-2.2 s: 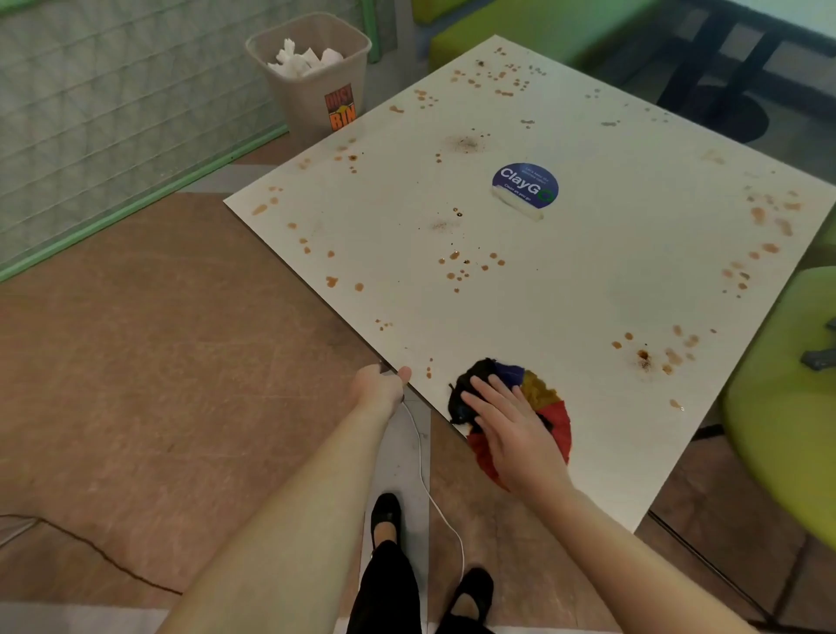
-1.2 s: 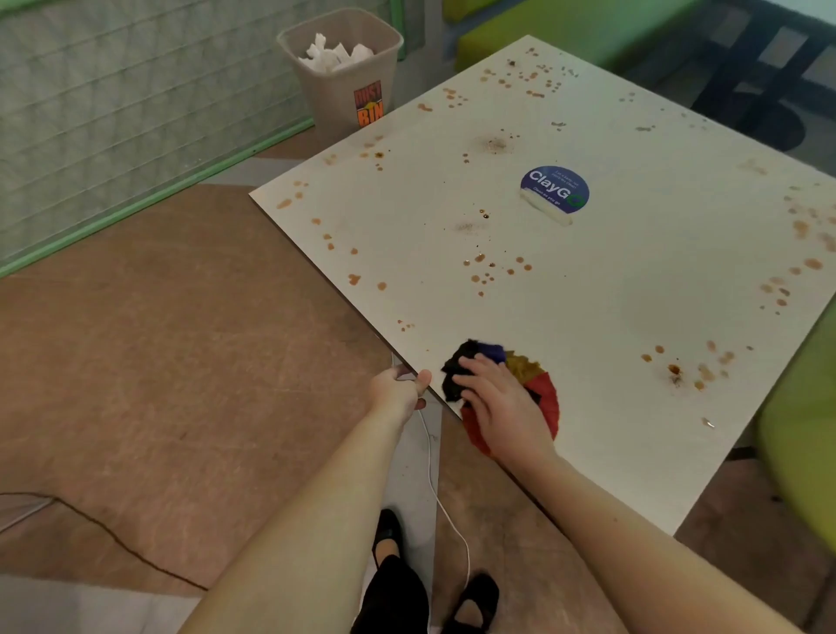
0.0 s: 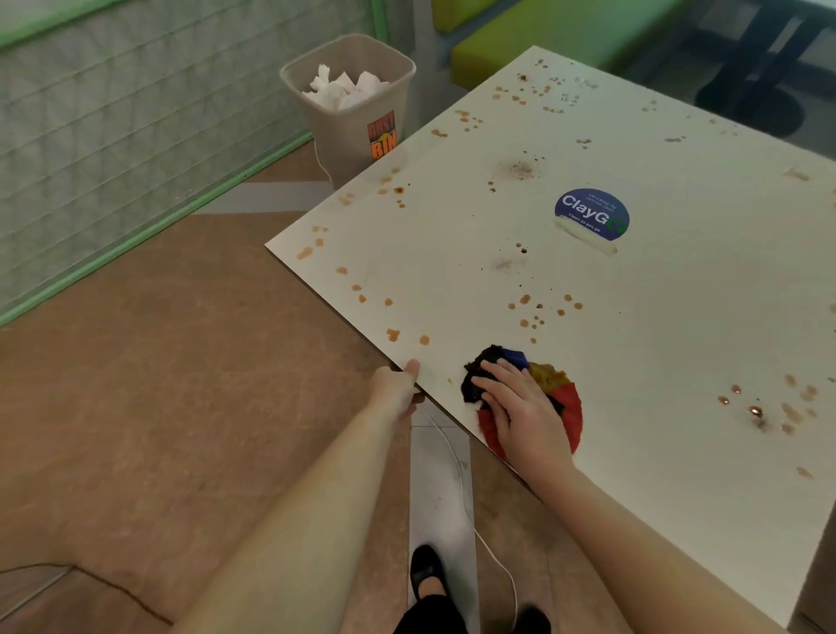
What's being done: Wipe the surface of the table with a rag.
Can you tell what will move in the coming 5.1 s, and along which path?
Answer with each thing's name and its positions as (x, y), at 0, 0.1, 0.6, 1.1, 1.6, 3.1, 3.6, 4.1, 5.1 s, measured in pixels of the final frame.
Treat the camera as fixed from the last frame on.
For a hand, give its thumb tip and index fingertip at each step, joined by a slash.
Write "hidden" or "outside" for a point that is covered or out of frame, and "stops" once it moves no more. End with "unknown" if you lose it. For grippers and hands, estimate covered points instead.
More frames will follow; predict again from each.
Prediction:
multicolored round rag: (525, 404) (503, 387) (489, 389) (600, 404) (588, 314) (532, 330) (538, 343) (539, 377) (476, 366)
left hand: (413, 361)/(411, 372) (412, 360)/(410, 372) (411, 359)/(409, 372) (435, 360)/(411, 396) (462, 349)/(407, 390) (462, 350)/(406, 386) (463, 350)/(407, 385) (416, 371)/(410, 385) (397, 361)/(390, 363)
right hand: (491, 395)/(478, 379) (472, 376)/(461, 358) (455, 386)/(445, 365) (579, 377)/(566, 358) (567, 287)/(550, 279) (508, 334)/(488, 318) (515, 353)/(493, 338) (509, 384)/(490, 365) (449, 370)/(433, 347)

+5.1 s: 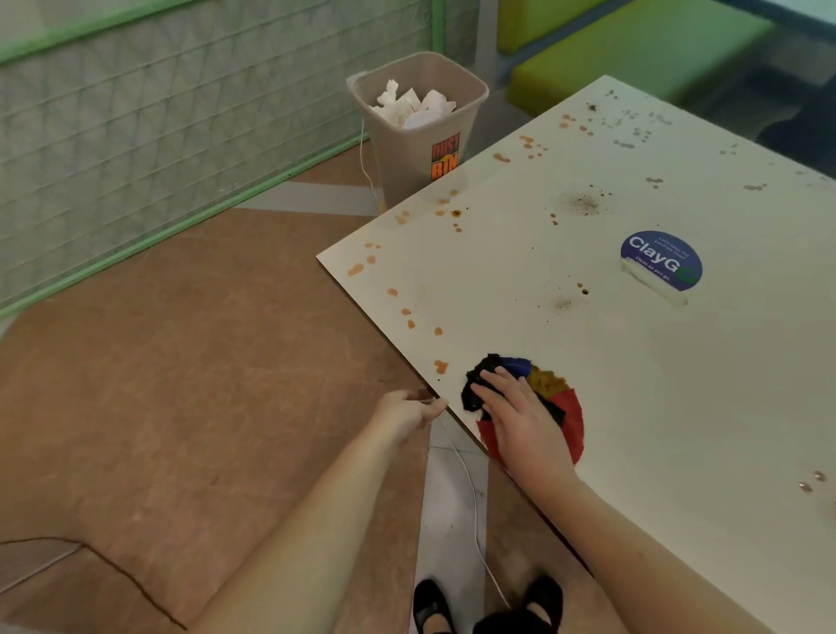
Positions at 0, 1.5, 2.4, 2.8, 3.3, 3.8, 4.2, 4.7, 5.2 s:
multicolored round rag: (526, 412) (495, 337) (521, 347) (593, 362) (578, 320) (578, 320) (572, 298) (559, 310) (576, 348)
left hand: (443, 396)/(434, 395) (402, 364)/(400, 368) (398, 354)/(375, 323) (469, 291)/(489, 284) (473, 290)/(483, 248) (478, 290)/(484, 249) (485, 286)/(486, 246) (486, 288)/(484, 247) (478, 290)/(483, 248)
right hand: (496, 411)/(482, 385) (464, 329)/(455, 317) (493, 322)/(486, 317) (569, 334)/(562, 330) (556, 300)/(548, 291) (553, 307)/(544, 294) (549, 273)/(543, 266) (529, 292)/(525, 283) (550, 328)/(544, 317)

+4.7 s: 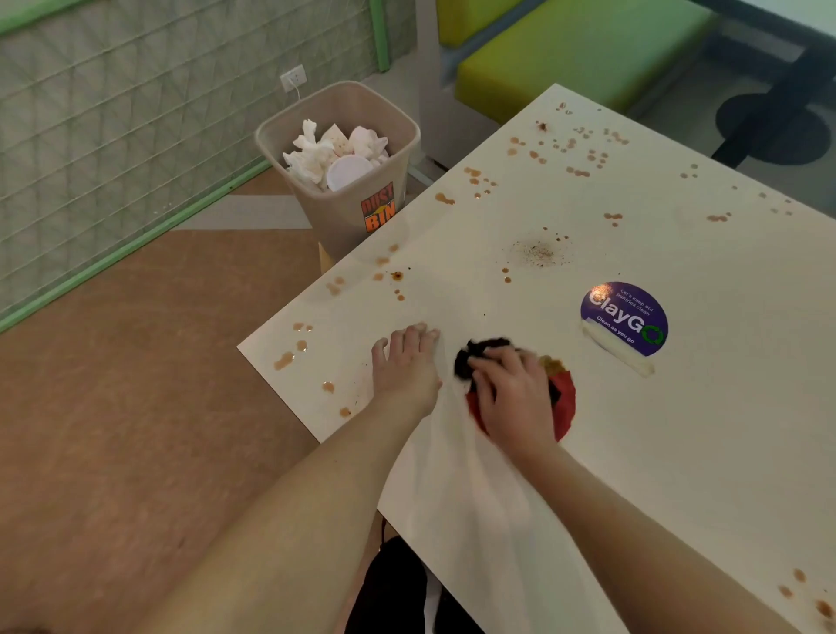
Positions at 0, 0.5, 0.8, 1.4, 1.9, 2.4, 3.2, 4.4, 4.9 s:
multicolored round rag: (517, 393) (538, 441) (569, 394) (534, 426) (506, 433) (466, 438) (426, 394) (401, 394) (369, 395)
left hand: (435, 368)/(430, 318) (427, 369)/(430, 319) (426, 371)/(429, 320) (425, 369)/(430, 318) (438, 366)/(432, 338) (319, 408)/(287, 393) (322, 415)/(283, 385) (320, 412)/(286, 385) (320, 414)/(293, 384)
right hand: (483, 374)/(478, 361) (508, 416)/(502, 402) (541, 365)/(537, 355) (501, 414)/(495, 389) (465, 423)/(461, 385) (430, 429)/(422, 394) (394, 378)/(391, 352) (369, 388)/(359, 373) (333, 390)/(324, 382)

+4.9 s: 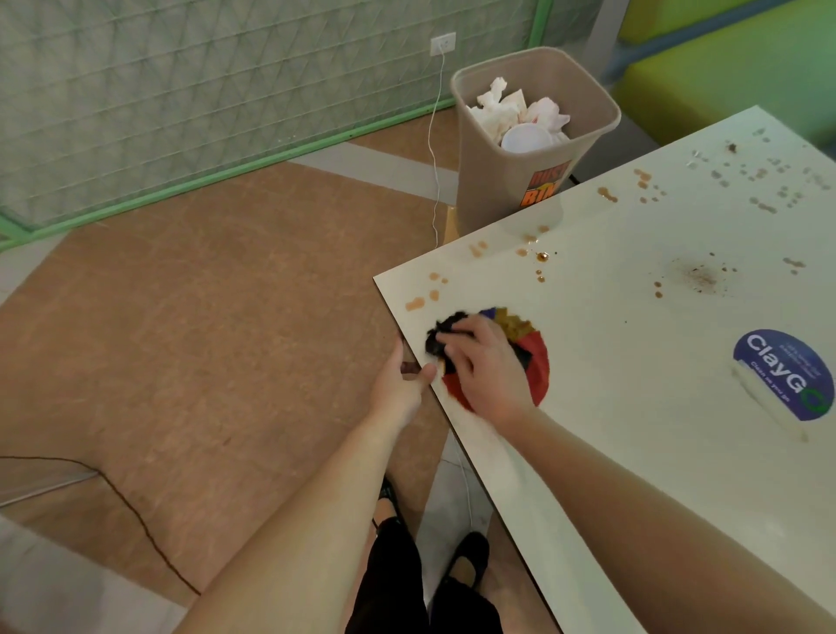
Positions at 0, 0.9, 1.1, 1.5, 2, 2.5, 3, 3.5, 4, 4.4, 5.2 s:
multicolored round rag: (491, 362) (515, 374) (505, 392) (495, 319) (490, 323) (483, 315) (501, 317) (571, 330) (556, 303) (533, 305) (548, 295)
left hand: (437, 365)/(415, 329) (430, 357)/(410, 332) (397, 300)/(409, 313) (389, 279)/(395, 289) (389, 280)/(397, 284) (388, 279)/(396, 281) (388, 276)/(382, 288) (455, 233)/(453, 258) (452, 239)/(454, 257) (452, 238)/(457, 253) (454, 239)/(461, 258)
right hand: (458, 346)/(448, 336) (480, 357)/(473, 337) (469, 382)/(454, 365) (482, 287)/(479, 277) (472, 302)/(476, 282) (467, 294)/(471, 273) (479, 299)/(478, 274) (558, 303)/(557, 283) (533, 288)/(527, 264) (511, 290)/(509, 265) (553, 266)/(550, 254)

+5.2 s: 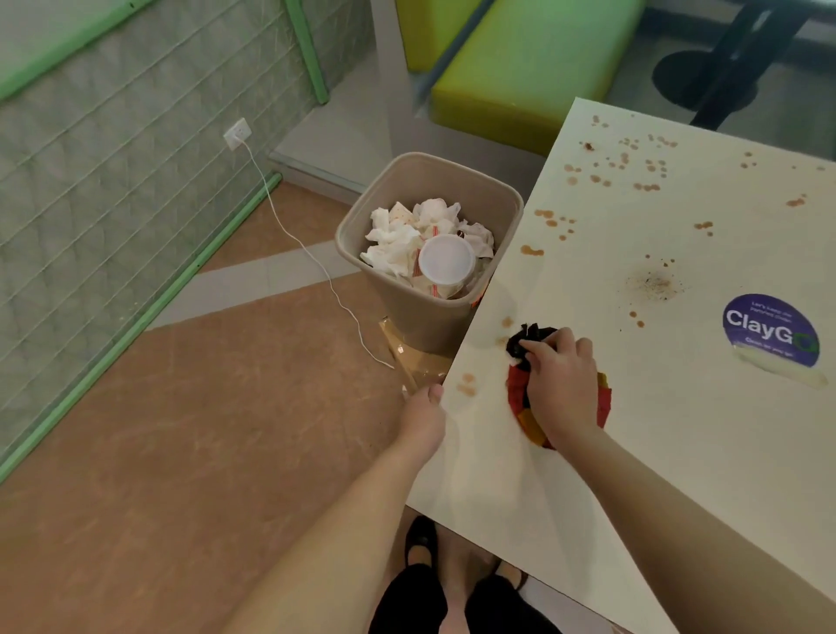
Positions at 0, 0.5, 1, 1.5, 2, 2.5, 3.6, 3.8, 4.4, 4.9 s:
multicolored round rag: (556, 388) (550, 405) (528, 359) (523, 378) (505, 409) (497, 423) (626, 418) (681, 395) (645, 332) (640, 325)
left hand: (433, 385)/(447, 394) (433, 384)/(443, 381) (435, 384)/(443, 378) (435, 386)/(441, 381) (433, 383)/(439, 378) (434, 381)/(445, 377) (534, 348)/(528, 315) (556, 332)/(529, 287) stops
right hand: (542, 357)/(529, 344) (535, 371)/(522, 360) (504, 328)/(500, 315) (494, 368)/(489, 343) (471, 396)/(461, 376) (458, 417)/(448, 389) (592, 398)/(586, 384) (661, 366)/(662, 356) (624, 311)/(618, 304) (621, 302)/(613, 293)

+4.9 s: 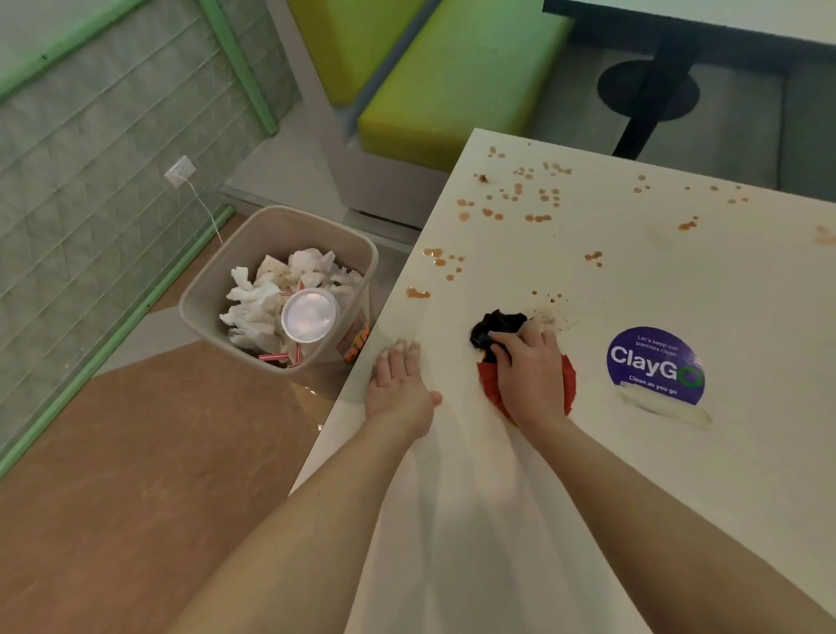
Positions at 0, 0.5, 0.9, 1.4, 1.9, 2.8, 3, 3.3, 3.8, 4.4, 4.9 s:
multicolored round rag: (524, 369) (541, 381) (587, 341) (598, 325) (546, 317) (544, 328) (569, 302) (543, 338) (560, 331) (568, 333) (551, 297)
left hand: (434, 382)/(407, 331) (464, 349)/(439, 317) (484, 352)/(448, 315) stops
right hand: (503, 346)/(497, 336) (536, 347)/(526, 338) (619, 297)/(610, 296) (594, 332)/(595, 309) (555, 340)/(539, 313) (543, 339)/(535, 326) (575, 298)/(557, 291) (546, 344)/(536, 333) (561, 341)/(549, 331) (568, 335)/(557, 325) (551, 303)/(533, 283)

